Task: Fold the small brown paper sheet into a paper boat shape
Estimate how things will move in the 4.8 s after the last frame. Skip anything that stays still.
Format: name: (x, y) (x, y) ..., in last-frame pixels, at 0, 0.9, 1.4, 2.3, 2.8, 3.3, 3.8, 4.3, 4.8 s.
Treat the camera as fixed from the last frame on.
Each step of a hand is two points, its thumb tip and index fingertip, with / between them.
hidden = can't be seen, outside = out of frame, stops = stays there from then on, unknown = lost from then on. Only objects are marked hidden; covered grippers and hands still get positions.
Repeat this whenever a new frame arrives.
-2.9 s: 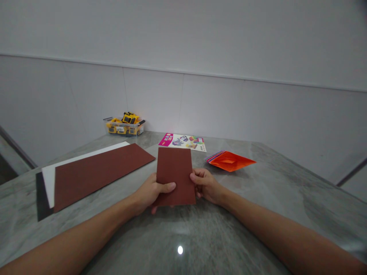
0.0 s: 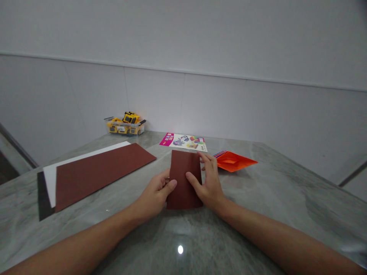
small brown paper sheet: (185, 180) (185, 184) (188, 187) (194, 207) (209, 224) (213, 219) (207, 225) stops
left hand: (184, 182)/(188, 170) (178, 203)/(187, 175) (176, 196)/(182, 169) (185, 228)/(197, 210) (201, 268)/(225, 247) (198, 244)/(208, 214) (204, 262)/(199, 200) (204, 262)/(193, 197) (202, 250)/(186, 191)
right hand: (190, 172)/(198, 153) (192, 172)/(197, 160) (197, 172)/(196, 162) (194, 184)/(189, 175) (213, 206)/(207, 190) (215, 204)/(212, 206) (220, 221)/(201, 195) (214, 232)/(192, 210) (208, 239)/(189, 220)

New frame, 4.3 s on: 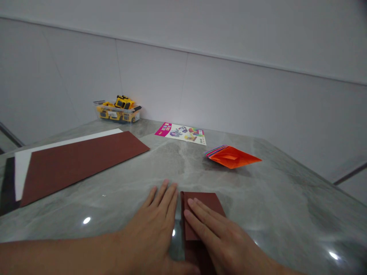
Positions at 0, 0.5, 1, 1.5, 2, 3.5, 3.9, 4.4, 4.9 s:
small brown paper sheet: (202, 229) (202, 228) (204, 229) (201, 231) (203, 232) (201, 231) (199, 233) (205, 227) (213, 224)
left hand: outside/(187, 196) (193, 261)/(180, 188) outside/(185, 191) outside/(180, 189) outside/(185, 191) (187, 201)/(184, 209) (183, 192)/(184, 207) (188, 250)/(184, 190) (196, 260)/(200, 252)
right hand: (208, 237)/(185, 213) (200, 246)/(180, 224) (203, 245)/(182, 222) (211, 232)/(190, 206) (202, 244)/(184, 217) (197, 249)/(180, 231) (190, 254)/(173, 234) (208, 220)/(192, 201) (206, 223)/(195, 202)

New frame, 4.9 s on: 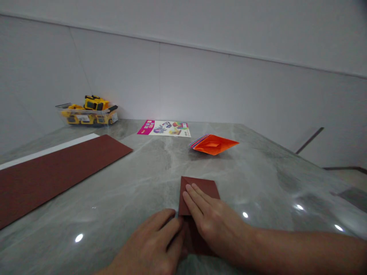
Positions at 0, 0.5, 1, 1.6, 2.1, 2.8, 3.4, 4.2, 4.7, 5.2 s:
small brown paper sheet: (199, 210) (199, 214) (197, 213) (200, 215) (200, 222) (201, 225) (200, 225) (202, 229) (201, 230) (199, 233)
left hand: (185, 248)/(190, 239) (182, 247)/(188, 233) (193, 253)/(194, 249) (191, 250)/(184, 242) (194, 267)/(182, 253) (196, 271)/(186, 240) outside/(182, 261) (176, 227)/(185, 226) (188, 239)/(192, 238) (187, 244)/(190, 235)
right hand: (194, 211)/(182, 194) (189, 220)/(181, 199) (193, 218)/(180, 217) (189, 209)/(180, 184) (189, 219)/(177, 191) (190, 223)/(177, 195) (190, 223)/(175, 193) unknown

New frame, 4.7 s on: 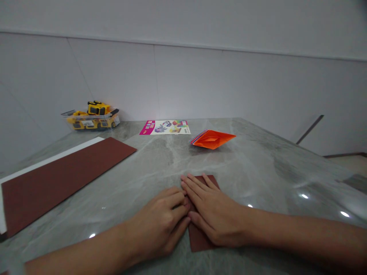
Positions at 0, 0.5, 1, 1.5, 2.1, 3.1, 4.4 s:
small brown paper sheet: (203, 213) (201, 215) (204, 213) (207, 213) (198, 210) (185, 190) (176, 173)
left hand: (191, 219)/(195, 220) (191, 224)/(194, 217) (187, 209)/(194, 184) (188, 207)/(191, 183) (182, 203)/(187, 186) (169, 179)/(169, 187) (165, 166)/(160, 151)
right hand: (192, 216)/(181, 187) (202, 234)/(188, 192) (205, 238)/(188, 190) (231, 257)/(206, 207) (193, 195)/(195, 190) (177, 177)/(177, 179) (181, 165)/(179, 168)

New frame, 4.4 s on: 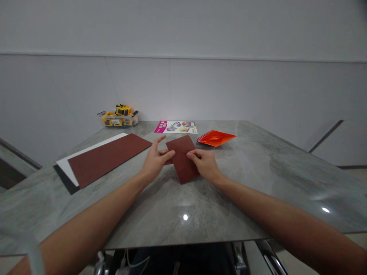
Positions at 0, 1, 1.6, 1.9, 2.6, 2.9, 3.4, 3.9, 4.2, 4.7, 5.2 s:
small brown paper sheet: (183, 159) (180, 164) (177, 164) (179, 171) (185, 184) (185, 188) (183, 202) (182, 204) (182, 209) (181, 208) (184, 179)
left hand: (176, 152)/(173, 143) (170, 153)/(168, 162) (166, 149)/(167, 158) (171, 153)/(170, 163) (183, 168)/(185, 168) (182, 169)/(182, 172) (189, 179)/(182, 186) (188, 181)/(185, 189) (187, 186)/(179, 192) (187, 185)/(186, 192) (180, 165)/(172, 172)
right hand: (188, 154)/(186, 157) (181, 173)/(191, 176) (177, 175)/(185, 175) (179, 167)/(185, 171) (186, 158)/(192, 171) (189, 158)/(191, 148) (187, 170)/(189, 172) (184, 182)/(192, 183) (187, 191)/(192, 189) (183, 177)/(199, 181) (192, 156)/(201, 167)

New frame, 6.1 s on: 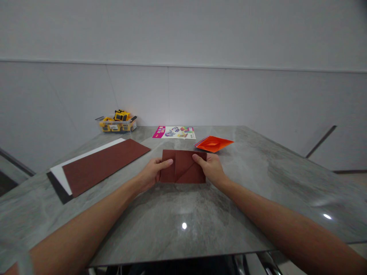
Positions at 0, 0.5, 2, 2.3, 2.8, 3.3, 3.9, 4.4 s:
small brown paper sheet: (183, 167) (182, 168) (183, 165) (183, 167) (182, 167) (183, 163) (183, 166) (177, 176)
left hand: (175, 163)/(178, 163) (178, 170)/(179, 166) (176, 164)/(177, 158) (177, 168)/(179, 163) (176, 163)/(177, 166) (176, 166)/(177, 165) (176, 166)/(166, 139) (172, 163)/(170, 167)
right hand: (193, 156)/(191, 160) (188, 161)/(186, 158) (181, 171)/(177, 158) (182, 172)/(175, 162) (182, 176)/(172, 168) (183, 171)/(185, 173) (187, 168)/(191, 177) (180, 174)/(183, 180)

